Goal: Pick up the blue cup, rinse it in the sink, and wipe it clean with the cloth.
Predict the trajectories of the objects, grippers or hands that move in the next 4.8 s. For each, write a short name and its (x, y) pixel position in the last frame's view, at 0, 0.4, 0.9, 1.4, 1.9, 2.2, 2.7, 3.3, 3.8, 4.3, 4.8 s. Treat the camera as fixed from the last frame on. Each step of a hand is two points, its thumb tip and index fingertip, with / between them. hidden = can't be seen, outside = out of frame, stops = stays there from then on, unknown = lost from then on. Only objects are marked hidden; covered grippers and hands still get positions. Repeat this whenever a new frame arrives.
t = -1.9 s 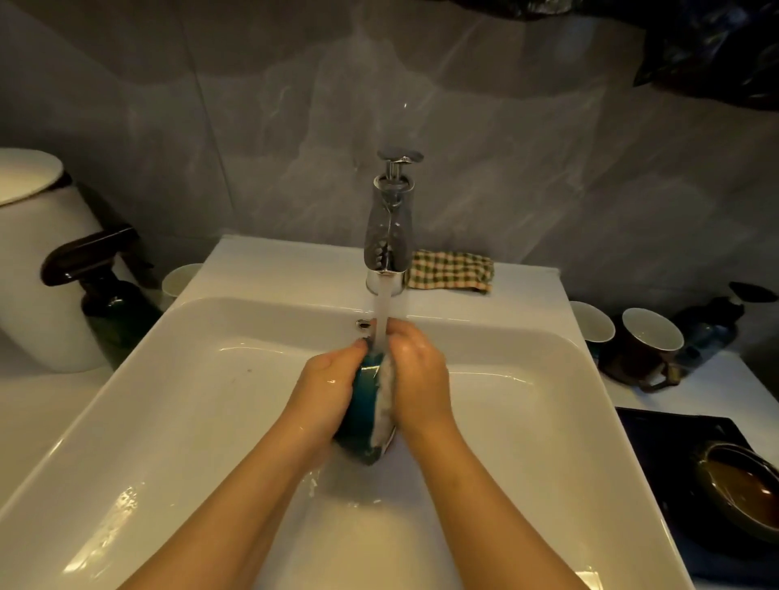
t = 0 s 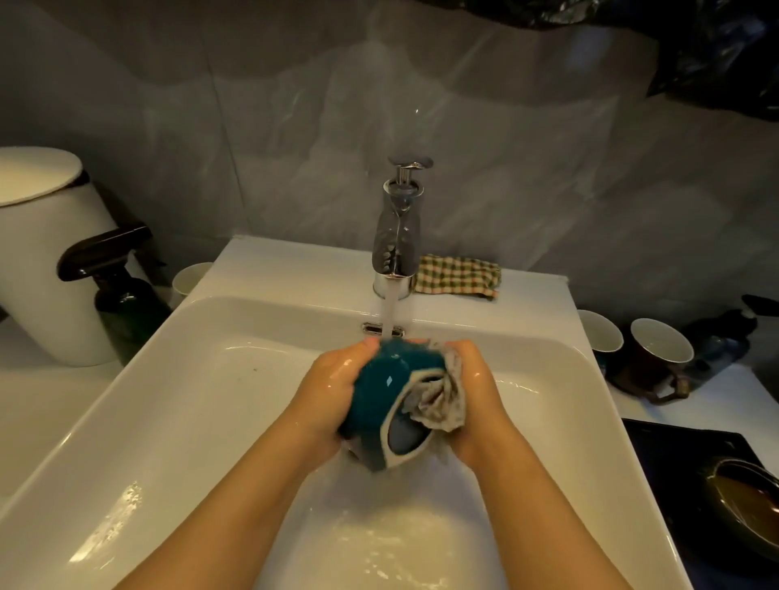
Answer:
teal faceted ceramic cup: (389, 403) (354, 344) (367, 352) (377, 378) (374, 382) (376, 389) (345, 373) (354, 377) (354, 374) (378, 372) (378, 387)
grey cleaning cloth: (437, 394) (367, 413) (363, 423) (431, 408) (408, 387) (436, 376) (362, 351) (362, 358) (384, 378) (390, 375) (444, 367)
left hand: (382, 324)/(401, 353) (345, 323)/(373, 326) (356, 321)/(388, 335) (356, 323)/(391, 340) (391, 333)/(397, 344) (367, 342)/(410, 369) (333, 324)/(378, 343) (341, 331)/(379, 348) (344, 327)/(380, 339) (357, 327)/(388, 333) (368, 353)/(384, 358)
right hand: (426, 350)/(406, 353) (378, 350)/(368, 325) (367, 342)/(374, 309) (429, 332)/(382, 350) (399, 322)/(397, 331) (423, 329)/(441, 315) (354, 371)/(345, 381) (343, 364)/(340, 407) (372, 333)/(341, 349) (347, 393)/(368, 380) (460, 319)/(466, 332)

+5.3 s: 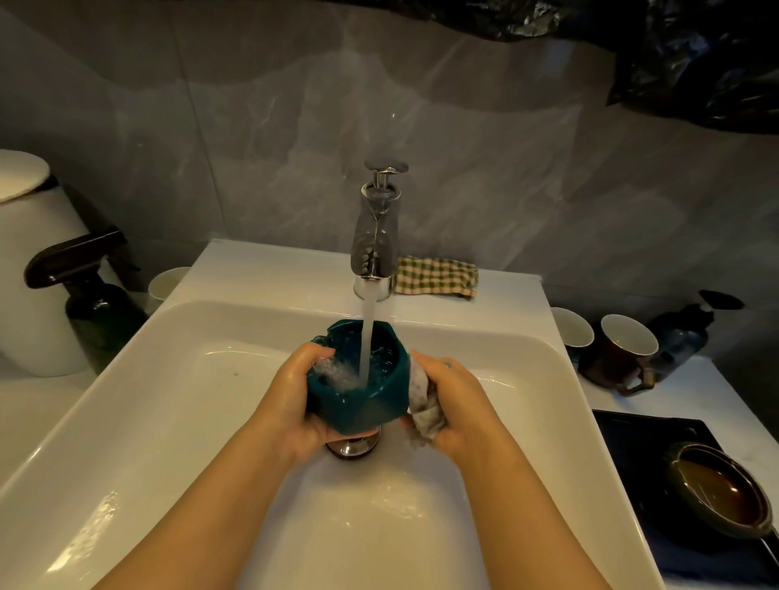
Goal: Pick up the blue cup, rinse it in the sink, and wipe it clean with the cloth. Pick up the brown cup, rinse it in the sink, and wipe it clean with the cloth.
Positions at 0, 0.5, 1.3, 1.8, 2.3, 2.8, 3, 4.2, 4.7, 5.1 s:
teal faceted ceramic cup: (359, 377) (337, 405) (341, 420) (354, 448) (420, 436) outside outside outside stops
grey cleaning cloth: (424, 403) (432, 440) (442, 490) (454, 513) (530, 518) outside outside outside (769, 552) outside
left hand: (343, 354)/(358, 356) (328, 373)/(310, 345) (343, 447)/(346, 351) (316, 524)/(352, 420) (412, 414)/(379, 373) outside/(761, 551) outside (685, 474)/(648, 462) (679, 477)/(641, 459) (691, 474)/(652, 455)
right hand: (403, 365)/(408, 381) (418, 381)/(428, 413) (429, 398)/(443, 450) (463, 413)/(464, 461) (501, 437)/(494, 434) outside outside outside/(765, 483) (762, 501)/(745, 473) outside/(770, 494)

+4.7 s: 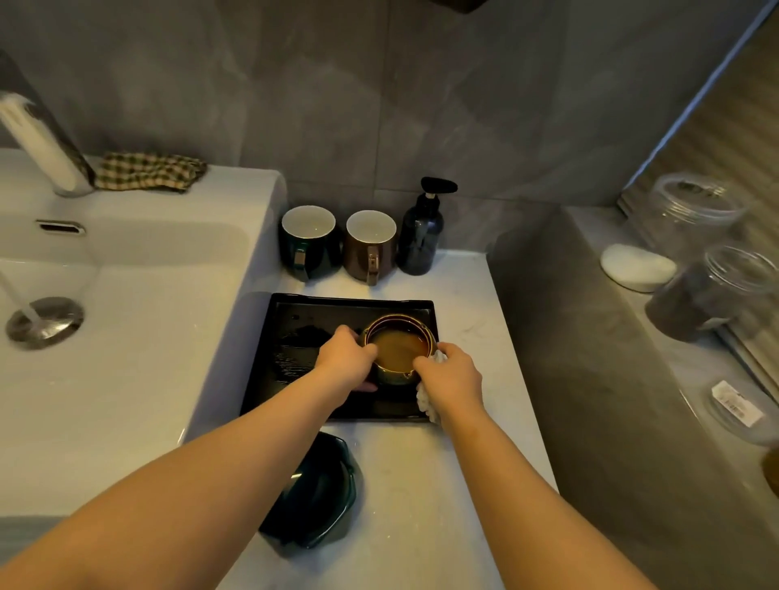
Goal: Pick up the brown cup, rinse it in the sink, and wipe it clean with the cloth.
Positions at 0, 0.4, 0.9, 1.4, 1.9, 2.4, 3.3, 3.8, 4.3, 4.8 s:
round brown ceramic cup: (398, 349) (355, 333) (183, 310) (26, 308) (23, 284) (15, 283) outside (12, 266) (17, 282) (24, 280)
grey cleaning cloth: (427, 394) (395, 382) (232, 375) (74, 357) (95, 310) (131, 323) (136, 322) (137, 313) (132, 313) (131, 314)
left hand: (375, 344)/(360, 335) (328, 329)/(316, 320) (159, 303)/(162, 305) (12, 302)/(31, 314) (0, 287)/(22, 294) outside/(10, 297) outside outside/(10, 270) outside/(9, 296) (4, 288)/(20, 289)
right hand: (422, 354)/(434, 337) (381, 341)/(380, 337) (203, 322)/(208, 333) (52, 301)/(63, 309) (104, 263)/(89, 277) (137, 269)/(134, 283) (149, 267)/(139, 279) (151, 259)/(142, 270) (145, 259)/(137, 270) (148, 260)/(136, 271)

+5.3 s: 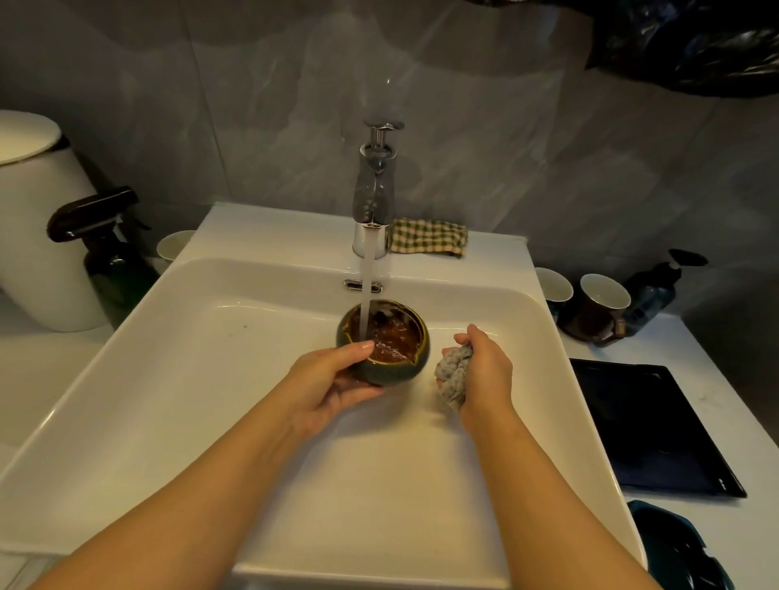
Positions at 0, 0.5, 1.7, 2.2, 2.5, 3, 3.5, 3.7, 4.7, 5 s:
round brown ceramic cup: (383, 342) (378, 341) (371, 319) (329, 328) (337, 329) (329, 330) (339, 339) (341, 338) (357, 367) (350, 327)
grey cleaning cloth: (453, 376) (453, 376) (450, 362) (385, 303) (396, 303) (361, 324) (446, 329) (362, 329) (365, 338) (359, 372)
left hand: (375, 347)/(379, 350) (369, 344)/(373, 345) (372, 350)/(353, 299) (321, 314)/(316, 313) (329, 314)/(322, 315) (323, 313)/(318, 320) (332, 321)/(326, 323) (335, 328)/(332, 332) (348, 351)/(350, 354) (339, 322)/(336, 339)
right hand: (467, 327)/(450, 336) (468, 327)/(451, 337) (453, 335)/(448, 341) (380, 287)/(400, 279) (400, 296)/(407, 299) (375, 288)/(363, 300) (510, 273)/(492, 273) (377, 272)/(356, 303) (365, 329)/(349, 315) (347, 357)/(344, 346)

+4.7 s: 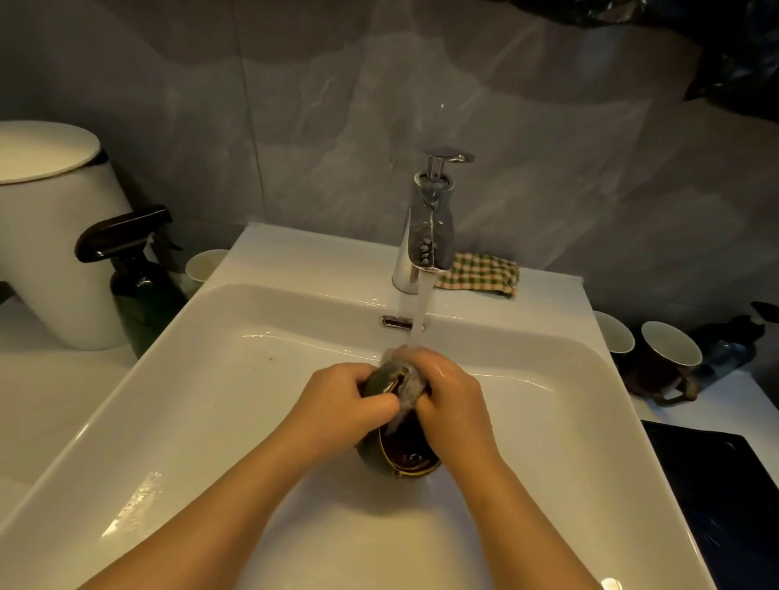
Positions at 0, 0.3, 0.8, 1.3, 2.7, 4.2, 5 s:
round brown ceramic cup: (398, 426) (390, 376) (393, 419) (394, 408) (400, 437) (406, 377) (398, 411)
grey cleaning cloth: (405, 388) (396, 426) (411, 392) (418, 387) (403, 389) (409, 421) (412, 410)
left hand: (389, 406)/(390, 409) (379, 371)/(373, 388) (390, 387)/(373, 405) (387, 395)/(394, 365) (395, 392)/(402, 391) (379, 364)/(386, 337) (386, 373)/(392, 351)
right hand: (406, 377)/(388, 359) (382, 406)/(381, 396) (405, 378)/(400, 368) (423, 365)/(406, 337) (395, 385)/(385, 371) (408, 400)/(393, 393) (431, 388)/(421, 375)

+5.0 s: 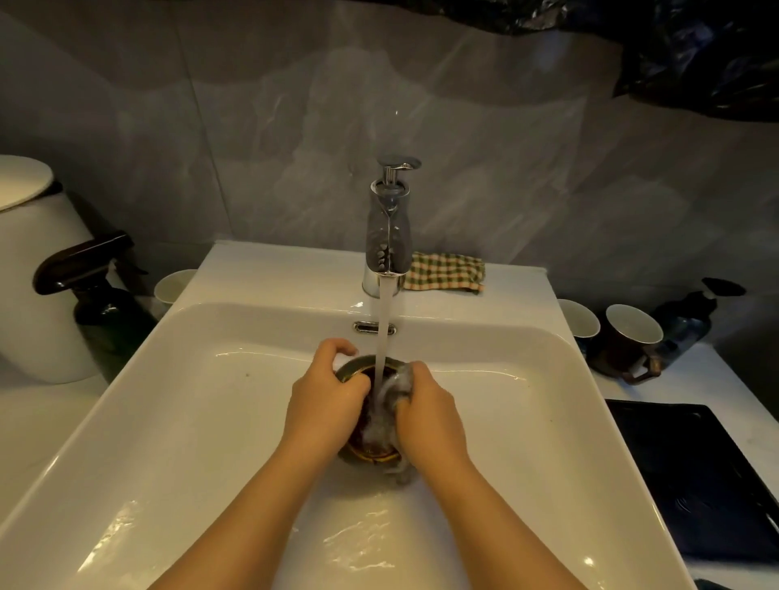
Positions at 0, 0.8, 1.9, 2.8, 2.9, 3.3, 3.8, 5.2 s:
round brown ceramic cup: (374, 414) (383, 446) (371, 397) (385, 438) (388, 439) (374, 390) (366, 399) (362, 398)
grey cleaning cloth: (389, 411) (385, 399) (395, 420) (379, 392) (387, 392) (391, 426) (413, 393) (368, 371)
left hand: (359, 377)/(364, 356) (374, 393)/(383, 381) (361, 385)/(359, 347) (372, 393)/(384, 372) (376, 390)/(388, 368) (365, 373)/(363, 356) (368, 352)/(399, 373) (356, 339)/(390, 360)
right hand: (406, 388)/(396, 377) (381, 392)/(368, 380) (406, 382)/(396, 375) (380, 383)/(358, 364) (395, 383)/(373, 355) (387, 395)/(382, 390) (425, 366)/(433, 343) (362, 368)/(348, 366)

